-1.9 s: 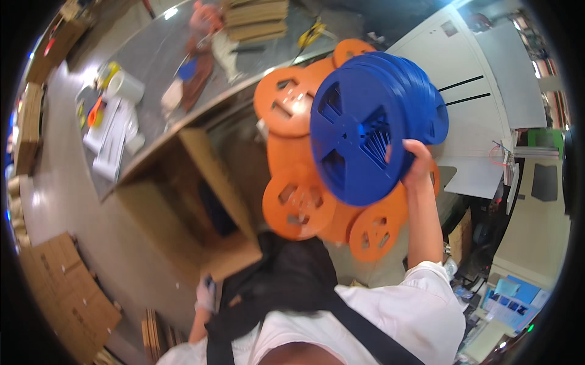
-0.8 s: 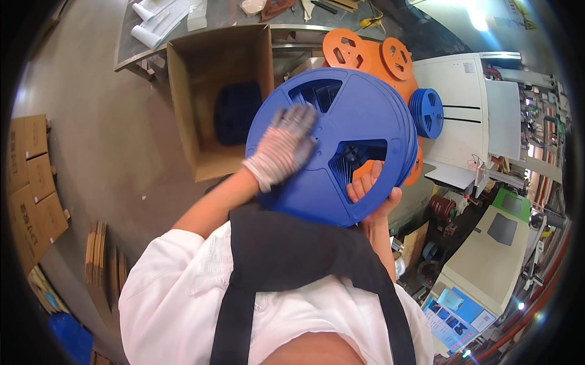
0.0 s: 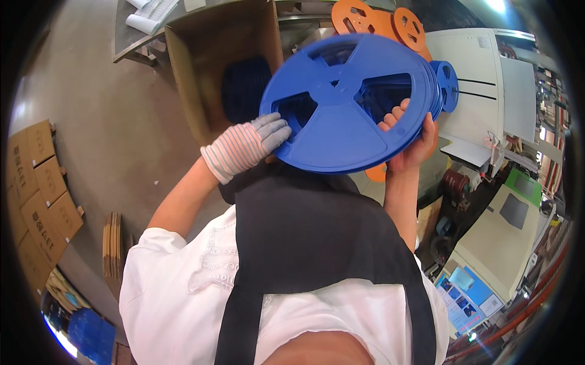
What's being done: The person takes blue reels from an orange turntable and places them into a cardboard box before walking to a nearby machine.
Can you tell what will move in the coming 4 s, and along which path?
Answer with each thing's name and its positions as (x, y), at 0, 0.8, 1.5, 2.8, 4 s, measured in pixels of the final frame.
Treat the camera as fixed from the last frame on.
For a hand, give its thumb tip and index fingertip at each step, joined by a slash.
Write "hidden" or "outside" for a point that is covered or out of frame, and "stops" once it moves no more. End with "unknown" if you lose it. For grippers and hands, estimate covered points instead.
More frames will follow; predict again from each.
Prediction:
stack of blue reels: (355, 105) (347, 115) (354, 112) (348, 120) (362, 127)
blue plastic reel: (338, 91) (228, 76) hidden hidden hidden
blue plastic reel: hidden (340, 108) (352, 108) (340, 115) (261, 83)
left hand: (272, 147)/(288, 129) (195, 124)/(200, 116) (230, 105)/(221, 89) (306, 118)/(304, 92) (219, 137)/(223, 128)
right hand: (427, 111)/(407, 105) (404, 123)/(387, 121) (430, 159)/(414, 156) (426, 156)/(405, 156) (412, 136)/(395, 132)

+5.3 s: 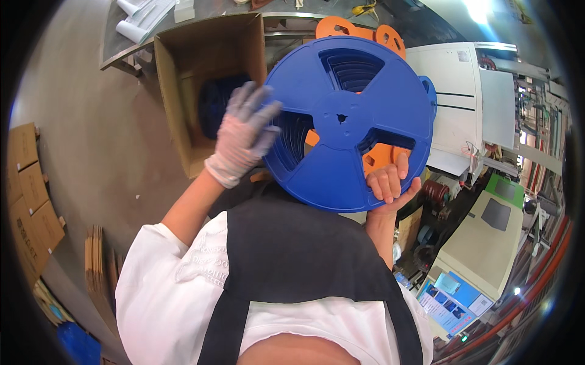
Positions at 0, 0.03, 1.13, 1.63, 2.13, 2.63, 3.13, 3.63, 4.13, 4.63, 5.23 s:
stack of blue reels: (346, 122) (343, 123) (344, 142) (346, 144) (345, 149) (348, 151) (347, 150) (345, 150) (348, 155) stops
blue plastic reel: (343, 120) (340, 120) (338, 139) (339, 141) (339, 145) (342, 147) (341, 146) (338, 146) (344, 150) stops
left hand: (272, 130)/(276, 105) (286, 135)/(291, 111) (328, 143)/(328, 135) (322, 150)/(330, 140) (325, 157)/(329, 147) (320, 161)/(330, 150) (320, 159)/(335, 140) (317, 122)/(319, 120) (331, 181)/(350, 153) (329, 179)/(343, 153) (330, 170)/(347, 150)
right hand: (423, 178)/(405, 177) (421, 177)/(403, 176) (407, 192)/(389, 192) (409, 198)/(390, 196) (407, 202)/(389, 199) (406, 203)/(389, 200) (405, 200)/(389, 196) (406, 199)/(389, 196) (406, 200)/(391, 197) (405, 210)/(390, 206) (407, 210)/(389, 207)

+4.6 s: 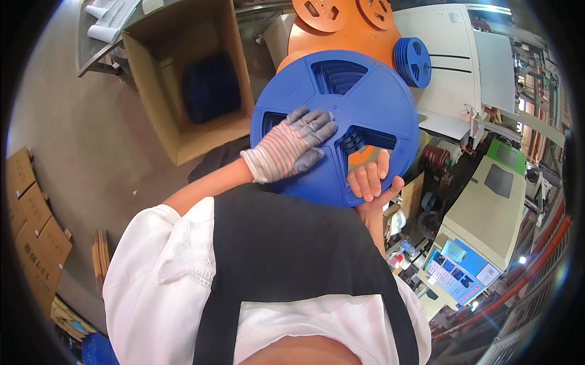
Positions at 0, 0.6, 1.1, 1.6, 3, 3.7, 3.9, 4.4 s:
stack of blue reels: (335, 126) (332, 123) (352, 111) (359, 110) (341, 120) (333, 108) (332, 115) (367, 126)
blue plastic reel: (331, 120) (330, 117) (353, 102) (341, 101) (183, 89) hidden hidden hidden
blue plastic reel: hidden hidden hidden hidden (334, 114) (333, 104) (328, 107) (273, 75)
left hand: (313, 148)/(327, 119) (314, 139)/(331, 115) (268, 147)/(283, 119) (264, 141)/(273, 130) (184, 115)/(176, 100) (229, 124)/(240, 102) (246, 138)/(264, 123) (233, 152)/(238, 135)
right hand: (402, 178)/(384, 174) (404, 178)/(383, 176) (436, 161)/(420, 158) (432, 156)/(409, 143) (409, 150)/(387, 145) (428, 166)/(404, 161) (426, 160)/(402, 151) (415, 134)/(390, 120)

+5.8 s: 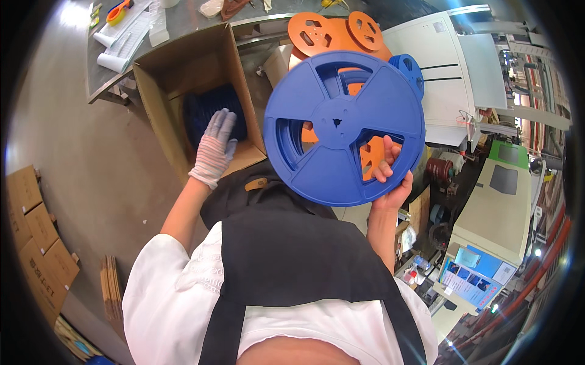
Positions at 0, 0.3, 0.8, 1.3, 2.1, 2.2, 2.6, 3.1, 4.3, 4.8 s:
stack of blue reels: (344, 126) (339, 123) (342, 130) (362, 144) (340, 145) (337, 140) (333, 117) (311, 125) (325, 130) (322, 121)
blue plastic reel: (339, 123) (337, 121) (330, 121) (263, 93) (182, 117) (173, 126) hidden hidden hidden hidden
blue plastic reel: hidden hidden hidden (356, 140) (334, 139) (332, 135) (331, 115) (309, 125) hidden hidden
blue plastic reel: hidden hidden hidden hidden hidden hidden hidden hidden (323, 127) (312, 111)
left hand: (231, 141)/(233, 115) (265, 160)/(282, 146) (260, 153)/(268, 141) (220, 156)/(222, 147) (186, 152)/(183, 147) (182, 149)/(177, 145) (207, 138)/(188, 114) (275, 133)/(271, 97) (227, 141)/(213, 120) (250, 153)/(257, 138)
right hand: (407, 169)/(395, 145) (412, 170)/(400, 145) (414, 155)/(391, 133) (397, 144)/(375, 135) (387, 138)/(364, 136) (388, 139)/(364, 136) (409, 149)/(386, 146) (402, 154)/(378, 161) (407, 160)/(384, 163) (412, 131)/(379, 111)

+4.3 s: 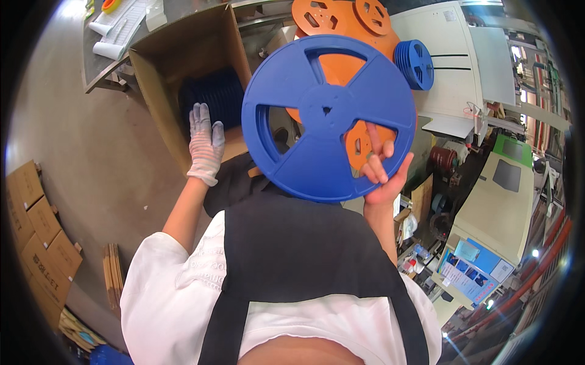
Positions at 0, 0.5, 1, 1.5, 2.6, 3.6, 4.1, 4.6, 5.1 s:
stack of blue reels: (329, 116) (326, 106) (362, 124) hidden hidden hidden hidden hidden hidden
blue plastic reel: (327, 112) (315, 96) (258, 91) (192, 99) hidden hidden hidden hidden hidden
blue plastic reel: hidden hidden (358, 123) (342, 126) (282, 123) (248, 72) (214, 78) (228, 87) (183, 109)
left hand: (225, 126)/(211, 105) (249, 139)/(256, 123) (216, 152)/(218, 141) (189, 145)/(187, 136) (303, 133)/(299, 95) (226, 140)/(228, 133) (185, 159)/(189, 148) (193, 160)/(200, 153) (188, 139)/(189, 139)
right hand: (415, 152)/(391, 154) (422, 122)/(387, 98) (416, 129)/(388, 116) (403, 129)/(376, 117) (380, 142)/(347, 141) (398, 70)/(350, 51) (373, 96)/(355, 89) (367, 102)/(349, 96) (362, 113)/(347, 108)

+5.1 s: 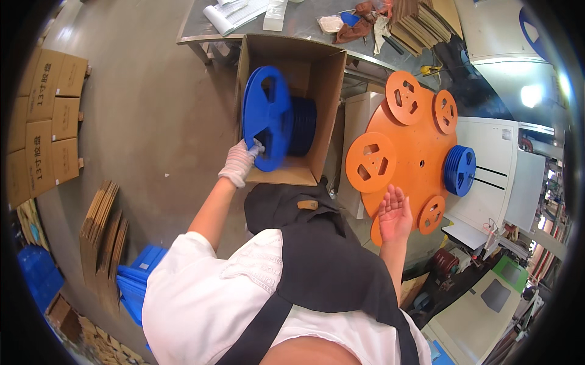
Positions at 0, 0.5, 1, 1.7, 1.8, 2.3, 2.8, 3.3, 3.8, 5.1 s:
left hand: (258, 146)/(257, 146) (272, 148)/(258, 132) (297, 205)/(294, 195) (361, 232)/(359, 223) (379, 239)/(376, 231) (421, 256)/(419, 250) (439, 246)/(437, 240) (462, 224)/(459, 219) (479, 218)/(477, 214) (503, 222)/(500, 220)
right hand: (407, 198)/(398, 189) (398, 209)/(390, 203) (381, 278)/(380, 275) (383, 301)/(383, 300) (395, 302)/(394, 301) (382, 296)/(377, 297) (418, 283)/(417, 283) (446, 266)/(445, 266) (462, 251)/(462, 251) (518, 207)/(520, 204)

